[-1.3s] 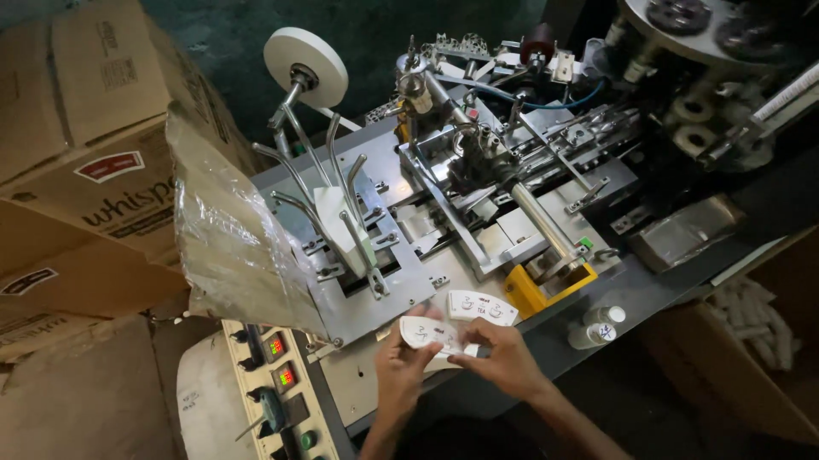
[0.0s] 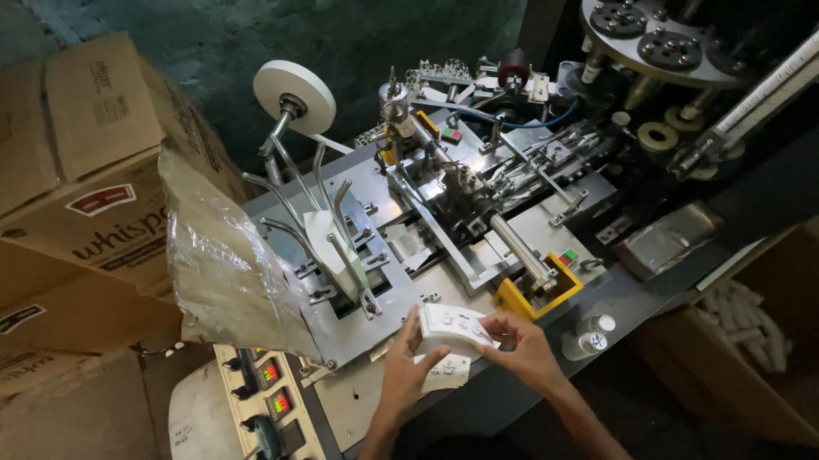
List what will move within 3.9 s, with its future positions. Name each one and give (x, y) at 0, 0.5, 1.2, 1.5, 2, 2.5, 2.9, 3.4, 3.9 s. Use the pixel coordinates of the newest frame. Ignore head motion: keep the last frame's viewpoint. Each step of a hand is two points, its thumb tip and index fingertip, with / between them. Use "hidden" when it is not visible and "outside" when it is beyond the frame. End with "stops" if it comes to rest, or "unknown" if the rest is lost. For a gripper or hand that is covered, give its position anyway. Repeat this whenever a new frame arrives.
bunch of printed paper cup blanks: (456, 328) (450, 349) (433, 340) (407, 339) (430, 362) (433, 365) (442, 369) (436, 379) (436, 379)
thin bunch of printed paper cup blanks: (475, 321) (475, 321) (475, 321) (475, 321) (475, 321) (475, 321) (464, 326) (453, 332) (436, 351)
left hand: (448, 351)/(416, 305) (453, 366)/(440, 322) (442, 346)/(439, 328) (394, 346)/(374, 315) (438, 373)/(426, 335) (433, 386)/(416, 341) (419, 390)/(420, 351) (448, 366)/(417, 312) (443, 365)/(408, 298)
right hand: (481, 348)/(482, 324) (473, 380)/(463, 338) (458, 366)/(465, 355) (457, 373)/(459, 347) (450, 399)/(455, 373) (452, 383)/(454, 371) (480, 347)/(484, 332) (479, 362)/(475, 336) (454, 399)/(444, 347)

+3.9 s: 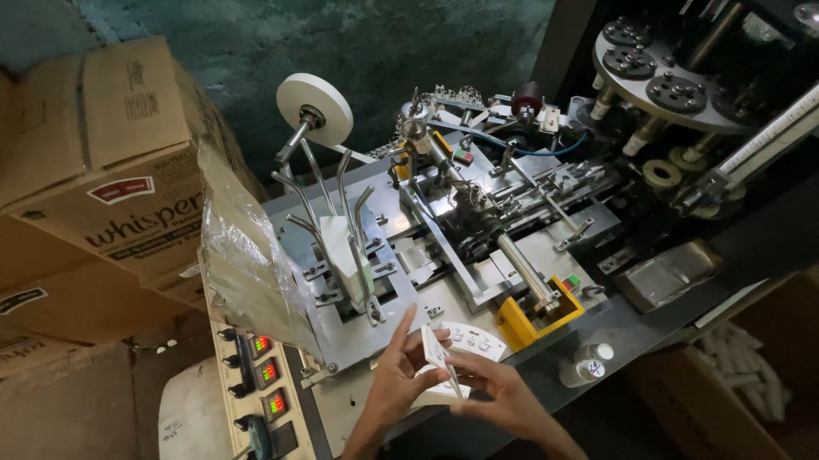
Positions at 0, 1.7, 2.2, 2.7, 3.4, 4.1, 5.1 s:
long stack of white paper cups: hidden outside outside outside outside (702, 307) (683, 320)
short stack of white paper cups: hidden hidden hidden hidden hidden (636, 387) (655, 369)
right hand: (456, 411)/(448, 358) (684, 309)/(690, 293) outside outside outside/(804, 211) (646, 341)/(624, 322) (624, 345)/(618, 333)

